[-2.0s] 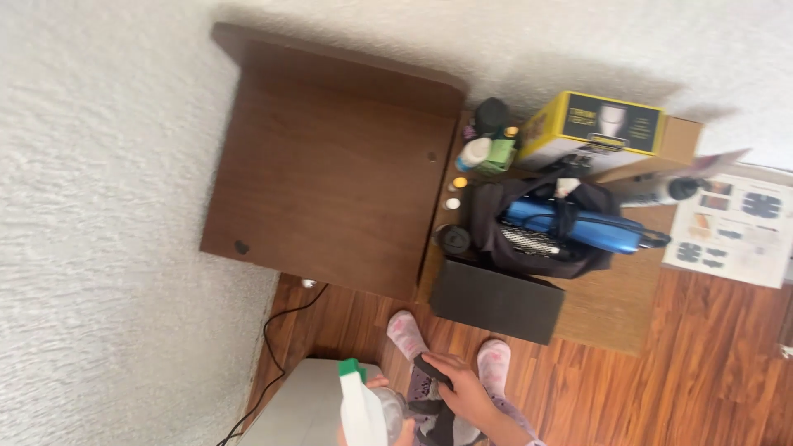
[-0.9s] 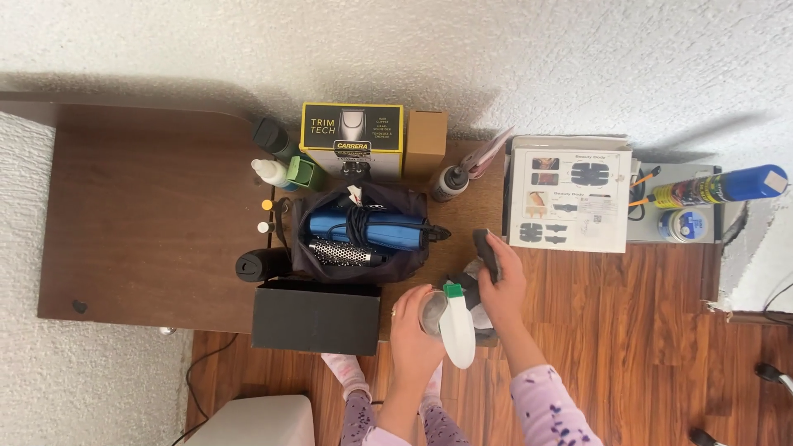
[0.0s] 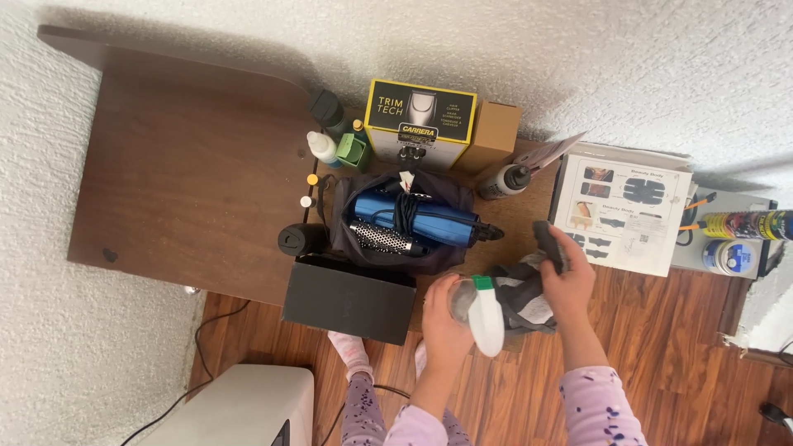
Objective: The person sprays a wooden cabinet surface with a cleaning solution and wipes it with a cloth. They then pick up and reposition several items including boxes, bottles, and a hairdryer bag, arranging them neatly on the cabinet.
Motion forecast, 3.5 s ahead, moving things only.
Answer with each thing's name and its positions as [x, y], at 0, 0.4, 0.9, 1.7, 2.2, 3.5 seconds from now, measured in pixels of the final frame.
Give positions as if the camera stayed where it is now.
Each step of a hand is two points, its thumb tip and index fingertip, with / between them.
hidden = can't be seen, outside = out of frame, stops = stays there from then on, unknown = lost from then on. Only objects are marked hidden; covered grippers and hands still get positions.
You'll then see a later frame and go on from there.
clear spray bottle with green and white trigger: [472, 307] [494, 298] [491, 292] stops
gray striped cloth: [524, 295] [528, 325] [505, 343] [436, 405] [428, 405] [291, 419]
large black box: [349, 300] [349, 300] [349, 300] [352, 300] [359, 309] [225, 414]
left hand: [482, 308]/[459, 278] [498, 301]/[466, 270] [337, 319]/[322, 330] [302, 282]/[293, 278] [312, 292]/[301, 280] [261, 429]/[204, 410]
right hand: [546, 264]/[550, 229] [542, 287]/[553, 258] [530, 305]/[548, 282] [410, 341]/[418, 317] [400, 341]/[409, 323] [286, 384]/[289, 360]

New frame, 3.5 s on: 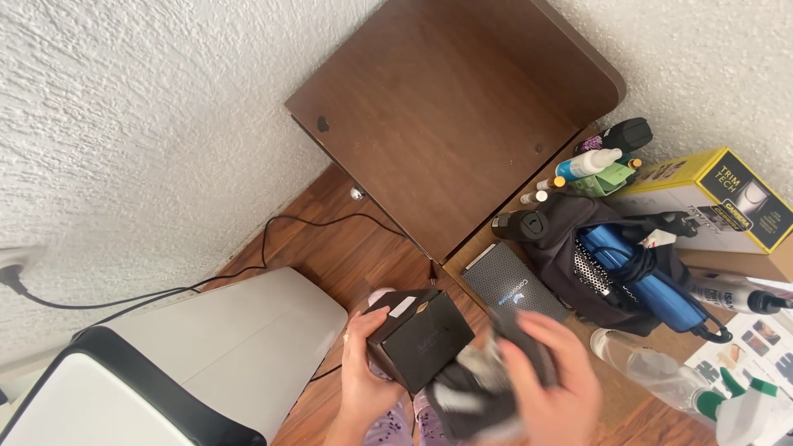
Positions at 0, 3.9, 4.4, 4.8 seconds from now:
gray striped cloth: [487, 382] [449, 336] [490, 395] [486, 405]
large black box: [419, 337] outside stops
left hand: [415, 364]/[387, 319] [443, 173]/[420, 161] [483, 284]/[454, 258] [480, 290]/[456, 266]
right hand: [495, 349]/[507, 331] [449, 345]/[452, 320] [508, 345]/[534, 338] [501, 359]/[521, 341]

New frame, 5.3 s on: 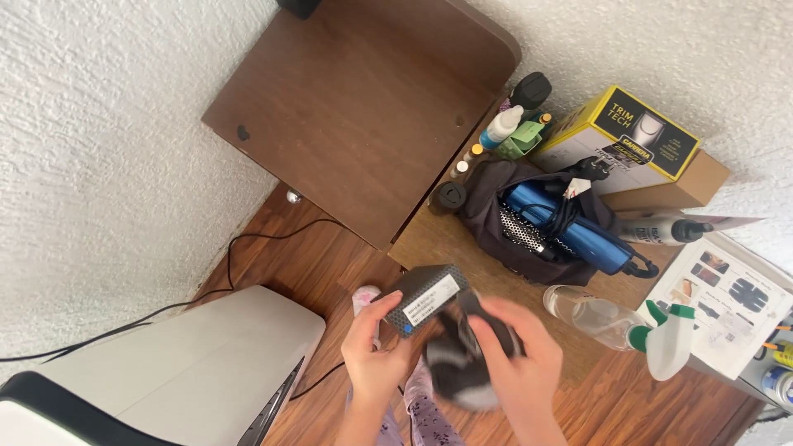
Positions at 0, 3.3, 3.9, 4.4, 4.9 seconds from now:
gray striped cloth: [468, 357] [375, 249] [416, 258] [430, 213] [422, 173]
dark patterned box with blue logo and white label: [425, 299] outside outside stops
black deodorant can: [447, 197] [447, 197] [450, 198] [422, 210] [387, 194]
left hand: [424, 323]/[399, 298] [261, 10]/outside [456, 226]/[447, 185] [426, 224]/[431, 196] [403, 216]/[402, 184]
right hand: [477, 322]/[483, 306] [337, 267]/[332, 257] [439, 242]/[447, 236] [424, 205]/[436, 184] [408, 189]/[395, 184]

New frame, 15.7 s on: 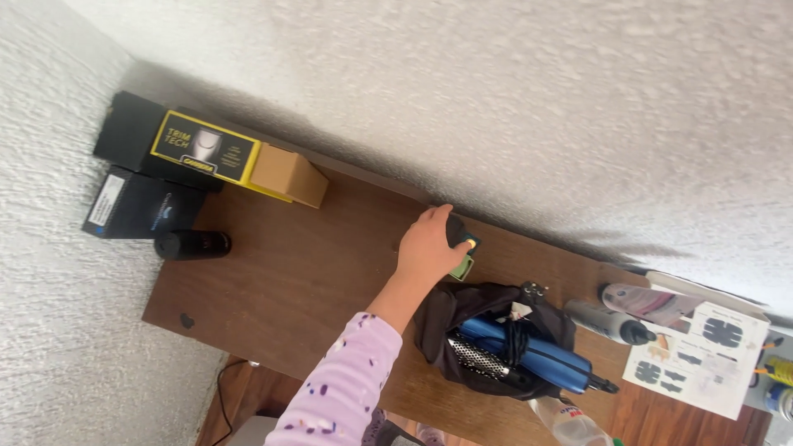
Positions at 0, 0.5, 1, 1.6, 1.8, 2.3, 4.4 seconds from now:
gray striped cloth: hidden hidden hidden [291, 442] [306, 405] [240, 381] hidden
black Axe spray can with purple and gray label: [454, 230] [448, 226] [381, 352] [270, 396] [264, 389] [219, 361] [177, 204]
left hand: [469, 247]/[449, 209] [451, 242]/[445, 208] [376, 345]/[348, 302] [295, 381]/[295, 355] [310, 381]/[283, 346] [252, 362]/[241, 326] [211, 255]/[183, 233]

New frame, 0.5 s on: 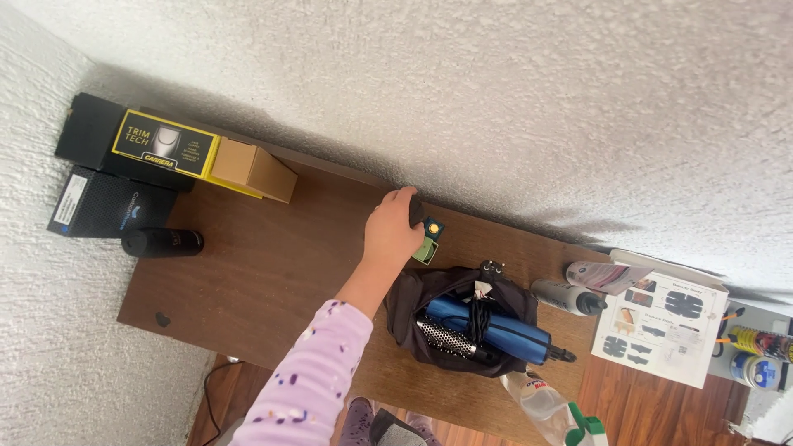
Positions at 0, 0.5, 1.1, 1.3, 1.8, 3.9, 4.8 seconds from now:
gray striped cloth: hidden hidden [255, 415] [270, 380] [208, 363] hidden hidden
black deodorant can: [162, 243] [162, 243] [162, 243] [162, 243] [162, 243] [162, 240] [198, 193]
black Axe spray can with purple and gray label: [414, 211] [338, 324] [234, 373] [227, 366] [188, 345] [148, 201] [148, 201]
left hand: [418, 226]/[411, 194] [335, 318]/[309, 280] [262, 361]/[260, 334] [276, 359]/[248, 326] [223, 348]/[210, 312] [185, 251]/[156, 230] [214, 215]/[195, 185]

